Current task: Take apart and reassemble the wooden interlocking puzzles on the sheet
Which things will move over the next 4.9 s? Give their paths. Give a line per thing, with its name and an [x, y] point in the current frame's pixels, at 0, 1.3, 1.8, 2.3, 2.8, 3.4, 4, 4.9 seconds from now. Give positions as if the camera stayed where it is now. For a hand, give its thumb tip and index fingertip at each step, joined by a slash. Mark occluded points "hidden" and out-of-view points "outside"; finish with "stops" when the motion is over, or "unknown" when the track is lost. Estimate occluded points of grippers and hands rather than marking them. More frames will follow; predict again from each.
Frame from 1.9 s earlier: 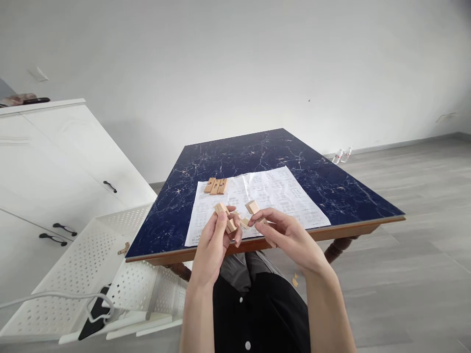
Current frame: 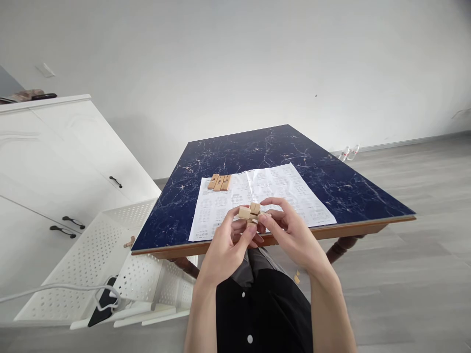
pale wooden burr puzzle: [252, 214] [253, 216] [253, 217] [252, 218] [255, 222] [217, 206] [216, 207] [222, 207]
pale notched wooden block marked 2: hidden hidden hidden hidden hidden [245, 216] [248, 211] [249, 207]
left hand: [260, 222]/[256, 210] [252, 210]/[259, 215] [253, 211]/[257, 225] [259, 222]/[259, 213] [272, 243]/[262, 214] [223, 206]/[222, 212] [227, 213]/[218, 200] [236, 220]/[222, 197]
right hand: [261, 213]/[259, 207] [260, 211]/[256, 220] [261, 209]/[264, 228] [258, 209]/[262, 231] [261, 210]/[256, 228] [260, 204]/[261, 215] [249, 212]/[249, 211] [260, 205]/[251, 208]

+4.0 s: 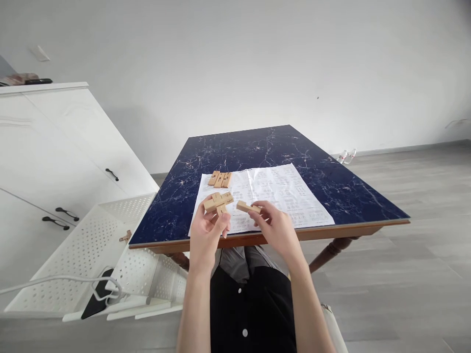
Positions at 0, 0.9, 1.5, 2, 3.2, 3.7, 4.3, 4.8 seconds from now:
pale wooden burr puzzle: [219, 203] [226, 203] [232, 205] [238, 208] [242, 216] [240, 214] [258, 227] [252, 229]
pale notched wooden block marked 2: [249, 208] [253, 204] [242, 201] [245, 203] [246, 214] [243, 212] [271, 225] [263, 226]
left hand: [230, 209]/[220, 196] [240, 216]/[225, 194] [247, 215]/[228, 195] [257, 222]/[237, 198] [257, 236]/[243, 204] [255, 234]/[243, 204] [280, 250]/[261, 214] [272, 248]/[255, 212]
right hand: [251, 209]/[250, 209] [265, 202]/[255, 205] [248, 208]/[248, 204] [256, 218]/[244, 193] [254, 212]/[249, 214] [254, 208]/[250, 216] [270, 220]/[264, 220] [265, 217]/[259, 230]

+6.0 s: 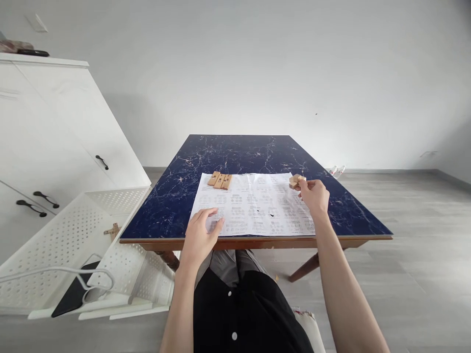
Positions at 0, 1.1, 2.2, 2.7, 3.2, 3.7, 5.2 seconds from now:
flat slotted wooden slat: [213, 178] [211, 178] [228, 196] [220, 194] [219, 207] [213, 198] [219, 197]
flat slotted wooden slat: [220, 180] [222, 178] [233, 203] [228, 205] [228, 205] [228, 205] [242, 201]
flat wooden slat marked 1: [226, 181] [227, 179] [236, 209] [236, 209] [232, 211] [235, 212] [256, 208]
left hand: [222, 218]/[220, 212] [234, 183]/[220, 170] [225, 199]/[218, 203] [216, 196]/[214, 203] [208, 207]/[213, 220] [207, 197]/[204, 205] [245, 209]/[246, 201]
right hand: [300, 177]/[301, 183] [275, 202]/[272, 208] [273, 203]/[272, 208] [265, 204]/[263, 208] [239, 204]/[236, 200] [238, 216]/[242, 211] [260, 210]/[258, 220]

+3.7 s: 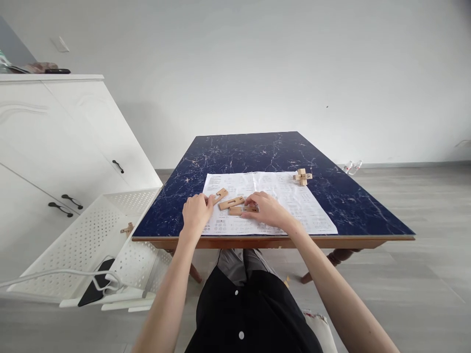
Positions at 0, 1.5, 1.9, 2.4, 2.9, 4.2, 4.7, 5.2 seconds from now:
flat slotted wooden slat: [231, 203] [244, 200] [243, 201] [244, 201] [246, 198] [258, 203] [258, 204] [243, 213]
flat wooden slat marked 1: [240, 211] [258, 207] [254, 212] [254, 213] [254, 211] [256, 209] [256, 210] [245, 216]
left hand: [212, 196]/[209, 204] [248, 207]/[250, 199] [244, 211]/[243, 197] [243, 215]/[242, 195] [242, 216]/[240, 194] [248, 221]/[255, 196] [251, 219]/[255, 196] [234, 206]/[246, 207]
right hand: [242, 215]/[247, 209] [262, 208]/[261, 218] [258, 214]/[256, 226] [258, 214]/[256, 225] [258, 212]/[255, 223] [257, 214]/[259, 229] [257, 216]/[258, 230] [245, 221]/[248, 236]

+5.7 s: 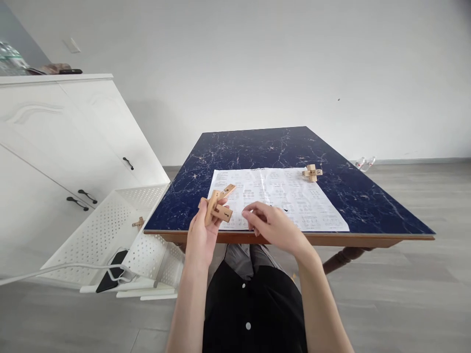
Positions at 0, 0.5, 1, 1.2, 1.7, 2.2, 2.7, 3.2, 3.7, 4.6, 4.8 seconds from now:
flat slotted wooden slat: [227, 191] [223, 195] [225, 193] [233, 179] [247, 206] [257, 218] [256, 220] [253, 224] [249, 227] [249, 222] [260, 210]
flat slotted wooden slat: [212, 207] [203, 209] [207, 209] [213, 212] [235, 220] [248, 224] [256, 217] [254, 218] [250, 221] [249, 217] [258, 210]
flat wooden slat marked 1: [221, 212] [211, 215] [213, 217] [219, 220] [241, 234] [254, 242] [262, 235] [259, 236] [254, 240] [256, 234] [262, 219]
left hand: [206, 197]/[218, 196] [198, 201]/[209, 201] [202, 201]/[213, 203] [211, 201]/[221, 205] [233, 205]/[246, 213] [244, 212]/[252, 218] [253, 203]/[255, 213] [246, 203]/[252, 208] [242, 205]/[251, 210] [243, 203]/[251, 209] [238, 203]/[247, 201]
right hand: [241, 211]/[241, 217] [222, 192]/[225, 192] [219, 194]/[235, 196] [239, 175]/[237, 191] [256, 200]/[250, 206] [262, 206]/[257, 209] [262, 211]/[258, 214] [260, 215]/[261, 222] [258, 220]/[263, 228] [264, 213]/[260, 222] [273, 206]/[273, 217]

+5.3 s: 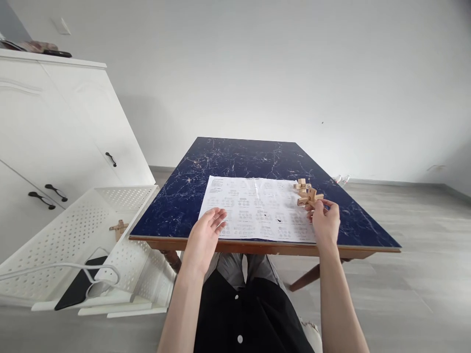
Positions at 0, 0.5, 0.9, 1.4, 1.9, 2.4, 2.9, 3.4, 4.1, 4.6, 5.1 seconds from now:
left hand: [214, 210]/[219, 209] [201, 198]/[203, 201] [206, 197]/[205, 199] [207, 200]/[206, 204] [208, 203]/[207, 206] [208, 208]/[208, 204] [209, 207]/[210, 203] [210, 207]/[210, 202] [208, 205]/[208, 202] [236, 181]/[239, 184] [222, 175]/[223, 183]
right hand: [314, 197]/[320, 202] [309, 203]/[320, 197] [282, 204]/[283, 202] [290, 205]/[293, 198] [271, 206]/[269, 209] [274, 207]/[273, 211] [286, 205]/[285, 209] [284, 205]/[283, 210] [284, 204]/[279, 211] [274, 192]/[273, 185] [284, 187]/[293, 184]

